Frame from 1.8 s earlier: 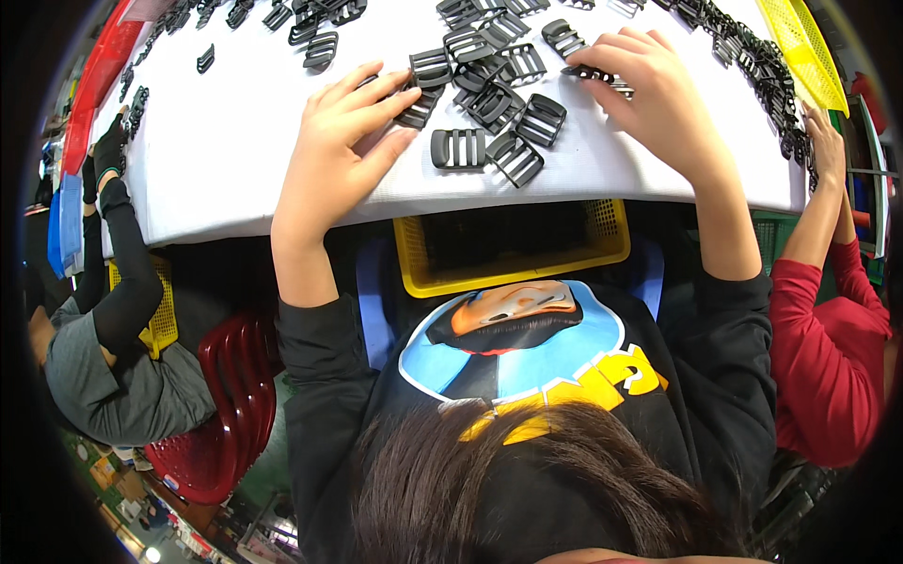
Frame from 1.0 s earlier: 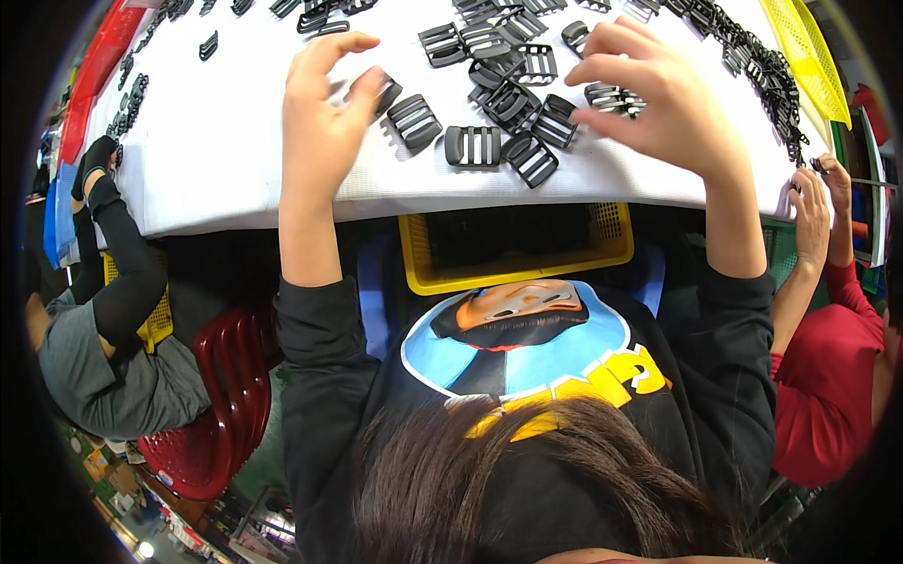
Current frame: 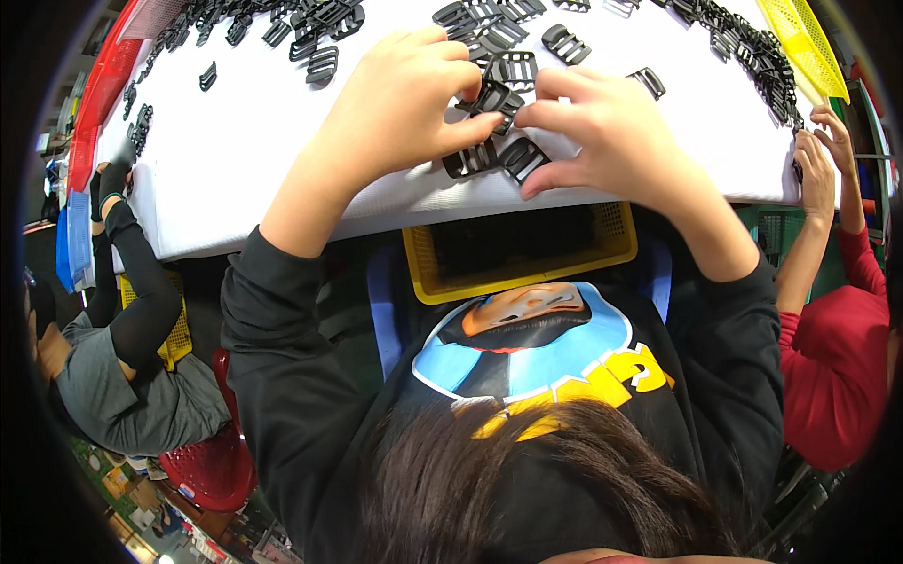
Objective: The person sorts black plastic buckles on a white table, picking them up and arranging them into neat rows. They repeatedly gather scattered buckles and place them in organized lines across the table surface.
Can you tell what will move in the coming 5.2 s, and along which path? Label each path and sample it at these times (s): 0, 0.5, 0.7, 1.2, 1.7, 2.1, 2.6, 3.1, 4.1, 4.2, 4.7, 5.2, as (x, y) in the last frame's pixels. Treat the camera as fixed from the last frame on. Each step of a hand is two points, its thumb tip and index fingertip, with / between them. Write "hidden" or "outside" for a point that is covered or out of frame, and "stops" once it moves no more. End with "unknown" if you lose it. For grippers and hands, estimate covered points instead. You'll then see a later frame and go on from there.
black plastic buckle: (523, 159) (539, 165) (544, 173) stops
black plastic buckle: (501, 107) (495, 114) (496, 117) (532, 129) stops
black plastic buckle: hidden (463, 88) (463, 88) (463, 92) (466, 116) stops
black plastic buckle: (514, 70) (514, 70) (514, 70) (507, 67) (547, 67) stops
left hand: (477, 111)/(458, 92) (404, 84)/(403, 76) (417, 88)/(422, 69) (458, 91)/(444, 77) (429, 73)/(415, 36) (408, 88)/(428, 44) (448, 99)/(459, 52) (443, 44)/outside (332, 58)/(318, 41) (334, 58)/(322, 39) (341, 86)/(345, 48) (353, 56)/(343, 41)
right hand: (532, 176)/(537, 133) (543, 165)/(543, 108) (514, 138)/(514, 100) (523, 85)/(535, 60) (549, 49)/(557, 41) (581, 14)/(577, 2) (531, 19)/outside (528, 7)/outside (471, 13)/outside (476, 18)/outside (465, 2)/(462, 3) (414, 40)/(420, 29)

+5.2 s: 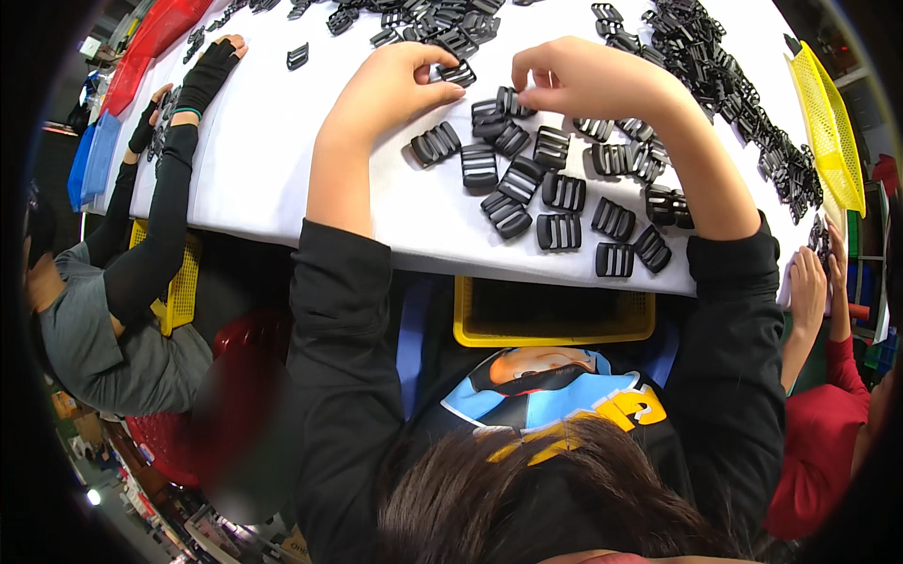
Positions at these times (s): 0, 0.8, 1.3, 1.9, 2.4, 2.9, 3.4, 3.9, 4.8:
left hand: (459, 89)/(451, 69) (436, 73)/(435, 41) (502, 190)/(488, 115) (541, 326)/(512, 248) (556, 355)/(529, 255) (498, 250)/(463, 175) (450, 187)/(435, 130) (414, 175)/(425, 139) (504, 100)/(525, 84)
right hand: (522, 95)/(527, 85) (557, 39)/(554, 15) (542, 153)/(516, 90) (527, 274)/(527, 255) (622, 167)/(625, 125) (632, 99)/(622, 65) outside (517, 38)/(504, 21) (661, 195)/(660, 153)

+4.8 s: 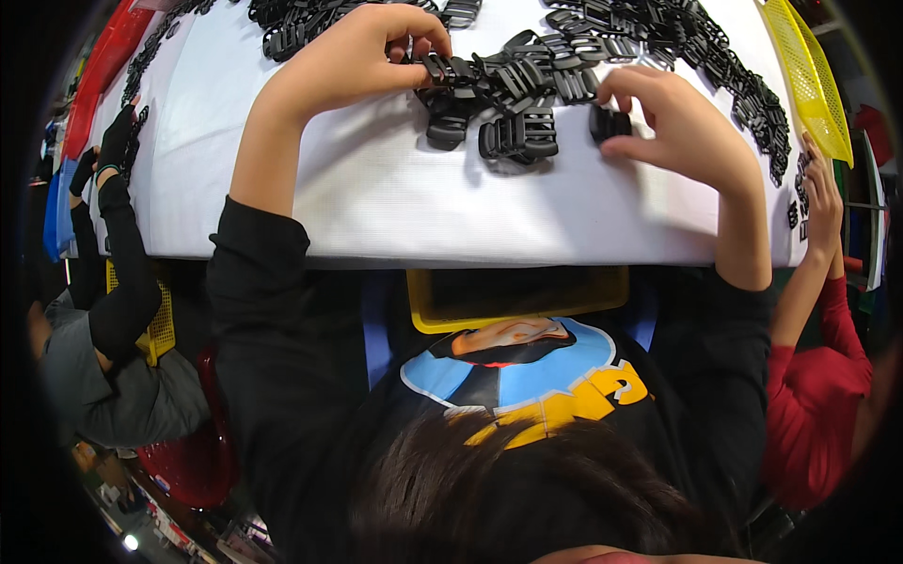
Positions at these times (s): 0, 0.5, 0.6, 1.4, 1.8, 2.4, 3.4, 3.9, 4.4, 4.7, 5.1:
black plastic buckle: (444, 70) (467, 173) (488, 199) (371, 215) stops
black plastic buckle: (610, 124) (612, 190) (615, 182) (594, 153) (584, 134) (584, 134) hidden hidden hidden hidden hidden
left hand: (412, 77)/(433, 55) (435, 149)/(467, 132) (454, 186)/(496, 168) (476, 125)/(499, 81) (485, 137)/(512, 91) (497, 120)/(507, 100) (451, 135)/(398, 115) (427, 158)/(432, 104) (410, 138)/(413, 109) (439, 114)/(453, 69) (449, 129)/(455, 119)
right hand: (608, 155)/(602, 107) (605, 209)/(626, 158) (604, 205)/(625, 155) (602, 163)/(615, 134) (550, 161)/(554, 106) (570, 170)/(566, 115) (566, 144)/(572, 126) (536, 155)/(529, 120) (637, 82)/(637, 78) (569, 101)/(561, 66) (545, 156)/(554, 114)

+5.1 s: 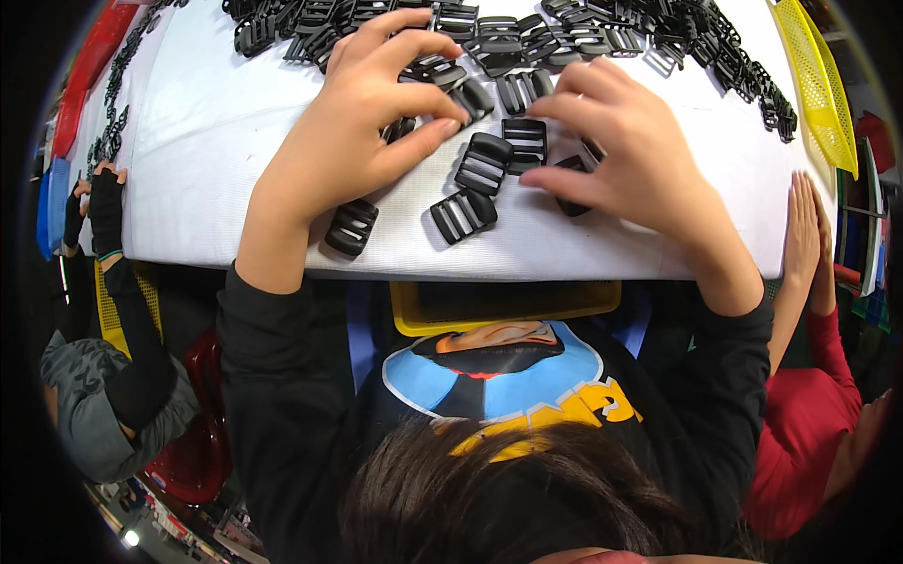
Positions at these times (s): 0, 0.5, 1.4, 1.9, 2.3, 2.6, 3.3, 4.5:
left hand: (437, 128)/(445, 117) (430, 101)/(436, 49) (446, 79)/(444, 38) (422, 67)/(422, 55) (453, 84)/(499, 46) (483, 124)/(529, 88) (466, 59)/(481, 29) (440, 58)/(455, 28)
right hand: (542, 160)/(555, 114) (548, 203)/(566, 163) (593, 111)/(599, 76) (605, 80)/(597, 53) (611, 64)/(610, 31) (618, 52)/(623, 38) (582, 62)/(589, 46) (568, 3)/outside

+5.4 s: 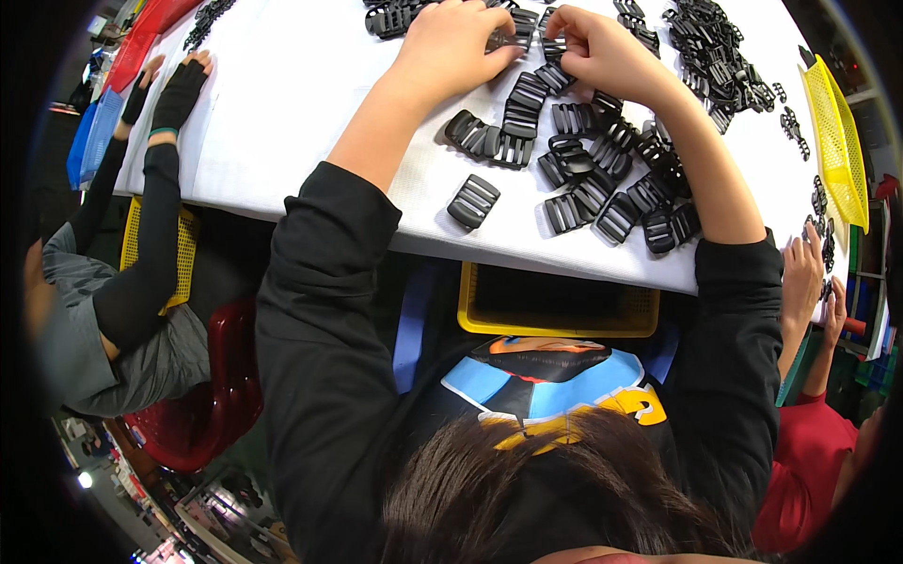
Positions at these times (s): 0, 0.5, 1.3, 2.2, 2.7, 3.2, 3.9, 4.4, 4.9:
black plastic buckle: (569, 211) (569, 211) (569, 211) (569, 211) (565, 236) hidden hidden hidden hidden
left hand: (522, 61)/(500, 33) (512, 43)/(494, 36) (470, 82)/(455, 62) (479, 57)/(460, 44) (570, 140)/(585, 81) (619, 186)/(612, 123) (591, 190)/(608, 114) (594, 287)/(637, 233) (568, 107)/(574, 51)
right hand: (559, 53)/(549, 27) (564, 51)/(556, 12) (543, 26)/(541, 13) (661, 132)/(660, 83) (629, 206)/(636, 137) (626, 269)/(646, 207) (592, 314)/(614, 278) (640, 302)/(670, 280) (673, 60)/(683, 24)

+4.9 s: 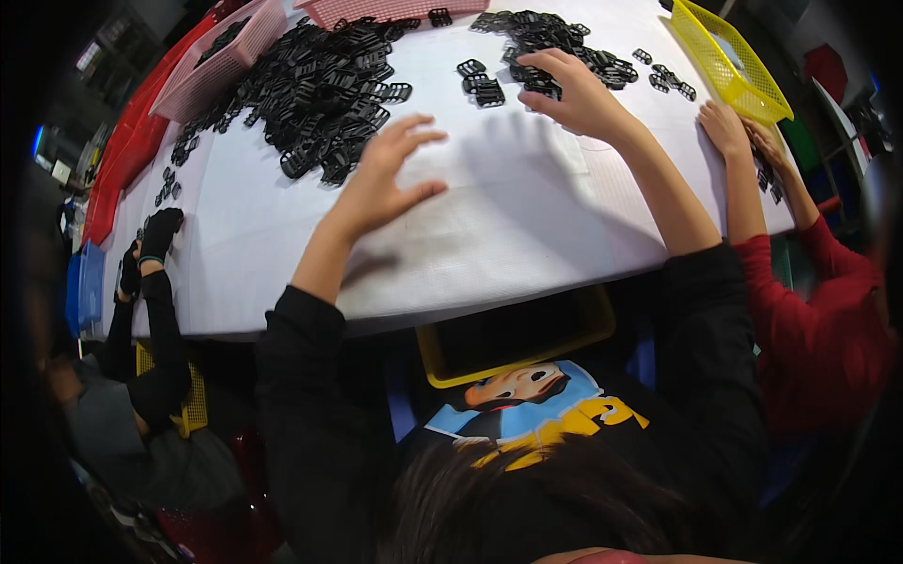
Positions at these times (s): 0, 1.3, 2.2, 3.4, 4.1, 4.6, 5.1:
black plastic buckle: hidden hidden (426, 211) (426, 211) (441, 224) (437, 246) hidden
left hand: (444, 183)/(439, 135) (464, 173)/(463, 120) (417, 177)/(413, 121) (415, 168)/(417, 117) (457, 254)/(457, 210) (448, 277)/(452, 230) (471, 249)/(470, 225)
right hand: (522, 100)/(523, 64) (482, 128)/(476, 104) (497, 21)/(515, 13) (509, 65)/(506, 52) (524, 199)/(516, 174) (585, 247)/(561, 215) (582, 300)/(542, 242)

